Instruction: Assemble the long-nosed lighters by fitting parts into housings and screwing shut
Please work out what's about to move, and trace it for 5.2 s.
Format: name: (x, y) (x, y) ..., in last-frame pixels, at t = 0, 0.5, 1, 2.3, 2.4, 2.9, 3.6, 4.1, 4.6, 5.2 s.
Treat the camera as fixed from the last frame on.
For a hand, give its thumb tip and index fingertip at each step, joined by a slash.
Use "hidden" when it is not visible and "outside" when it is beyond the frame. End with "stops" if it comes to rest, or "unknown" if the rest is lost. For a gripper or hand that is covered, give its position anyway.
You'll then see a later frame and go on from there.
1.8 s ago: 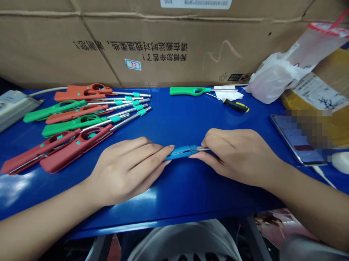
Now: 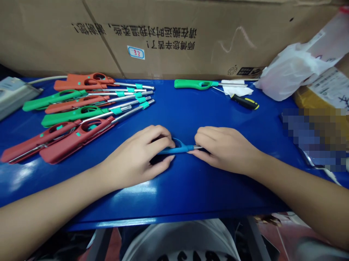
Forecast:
blue long-nosed lighter body: (179, 147) (180, 144) (181, 144) (181, 146) (181, 146) (179, 146) (170, 146) stops
blue lighter housing cover: (172, 151) (174, 146) (174, 146) (173, 148) (173, 148) (173, 140) (181, 181) (181, 180) (180, 182) (178, 178)
left hand: (171, 154)/(176, 149) (174, 152)/(176, 147) (174, 151)/(177, 147) (175, 151)/(177, 144) (176, 151)/(177, 143) (173, 144)/(178, 129) (170, 176)/(166, 177) (168, 177)/(165, 178) (171, 180)/(167, 180) (170, 180)/(167, 179)

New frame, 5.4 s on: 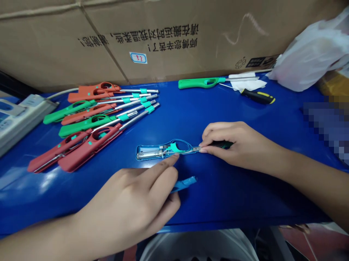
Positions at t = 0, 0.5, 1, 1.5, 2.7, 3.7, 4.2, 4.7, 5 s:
blue long-nosed lighter body: (177, 149) (176, 150) (175, 151) (175, 150) (188, 148) stops
blue lighter housing cover: (183, 184) (178, 177) (138, 133) (141, 125) (183, 150) (182, 150) (179, 149) stops
left hand: (174, 188)/(170, 187) (170, 182)/(170, 179) (150, 150)/(144, 132) (151, 141)/(142, 125) (184, 155)/(189, 135) (180, 156)/(188, 139) (183, 156)/(188, 139) (184, 154)/(188, 139) (183, 153)/(187, 137)

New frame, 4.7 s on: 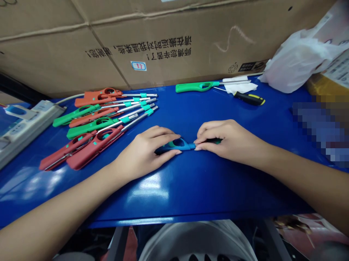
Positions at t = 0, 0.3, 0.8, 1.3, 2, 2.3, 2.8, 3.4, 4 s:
blue long-nosed lighter body: (181, 146) (181, 145) (181, 146) (181, 145) (183, 138) (187, 138) (187, 141) (195, 131) (193, 134)
blue lighter housing cover: (174, 147) (174, 147) (174, 147) (174, 147) (178, 141) (181, 138) (181, 141) (186, 132) (184, 134)
left hand: (179, 152)/(183, 138) (179, 151)/(182, 136) (179, 153)/(183, 137) (181, 153)/(184, 138) (166, 148)/(178, 137) (171, 148)/(177, 136) (177, 150)/(181, 140) (165, 141)/(169, 133) (166, 142)/(168, 134)
right hand: (196, 147)/(195, 149) (195, 148)/(196, 149) (196, 147)/(196, 148) (196, 148)/(190, 145) (197, 140)/(198, 138) (199, 142)/(200, 137) (198, 141)/(198, 141) (213, 134)/(216, 135) (211, 137)/(218, 139)

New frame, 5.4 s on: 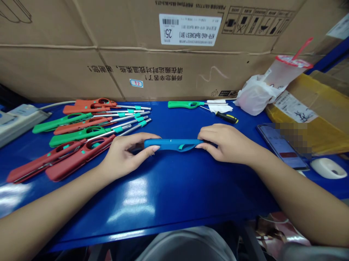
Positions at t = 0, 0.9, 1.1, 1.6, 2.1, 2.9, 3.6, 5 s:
blue long-nosed lighter body: (180, 145) (174, 156) (175, 155) (176, 147) (178, 145) (179, 150) (181, 155) (188, 164)
blue lighter housing cover: (171, 144) (169, 156) (170, 155) (170, 147) (171, 145) (171, 151) (174, 155) (178, 165)
black and yellow screwdriver: (225, 117) (225, 117) (225, 117) (225, 117) (225, 117) (225, 117) (225, 117) (254, 90)
left hand: (159, 148)/(161, 140) (165, 160)/(168, 152) (167, 160)/(170, 152) (158, 152)/(161, 146) (157, 151)/(161, 145) (163, 160)/(166, 147) (166, 160)/(171, 150) (166, 162)/(172, 153)
right hand: (197, 145)/(203, 147) (181, 163)/(177, 152) (180, 159)/(178, 154) (194, 147)/(193, 147) (196, 143)/(199, 146) (199, 150)/(194, 145) (192, 151)/(190, 148) (243, 90)/(253, 94)

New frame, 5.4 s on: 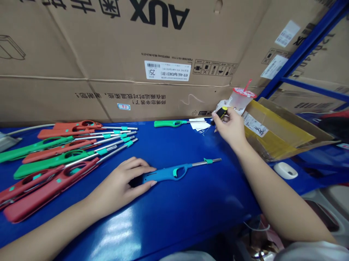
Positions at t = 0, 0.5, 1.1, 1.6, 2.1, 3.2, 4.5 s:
blue long-nosed lighter body: (173, 173) (173, 173) (173, 173) (173, 173) (173, 173) (173, 173) (174, 184)
blue lighter housing cover: (165, 174) (165, 174) (165, 174) (165, 174) (165, 174) (165, 174) (165, 186)
black and yellow screwdriver: (220, 115) (186, 131) (163, 153) (166, 149) (172, 146) (162, 151) (180, 138)
tiny metal screw: hidden (165, 163) (147, 181) (149, 168) (144, 161) (136, 153) (154, 164)
left hand: (153, 183)/(158, 172) (159, 190)/(162, 176) (157, 186)/(158, 171) (151, 172)/(152, 168) (145, 163)/(141, 157) (134, 153)/(129, 150) (158, 197)/(164, 181)
right hand: (211, 114)/(219, 118) (187, 114)/(191, 119) (174, 136)/(178, 138) (178, 135)/(180, 136) (178, 132)/(180, 136) (171, 137)/(177, 142) (186, 127)/(197, 118)

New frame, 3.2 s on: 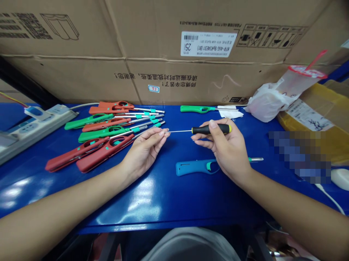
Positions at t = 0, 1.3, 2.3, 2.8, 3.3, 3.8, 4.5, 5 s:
black and yellow screwdriver: (206, 130) (248, 110) (214, 148) (211, 150) (202, 147) (202, 145) (203, 144) (206, 143)
tiny metal screw: (168, 132) (189, 143) (181, 168) (182, 169) (181, 169) (185, 171) stops
left hand: (164, 133)/(161, 129) (186, 175)/(192, 162) (190, 180)/(192, 163) stops
right hand: (209, 119)/(211, 125) (234, 106)/(252, 96) (196, 153)/(202, 134) (193, 156)/(200, 133) (199, 158)/(193, 120) (200, 153)/(192, 122) (199, 156)/(193, 118) (199, 152)/(194, 122)

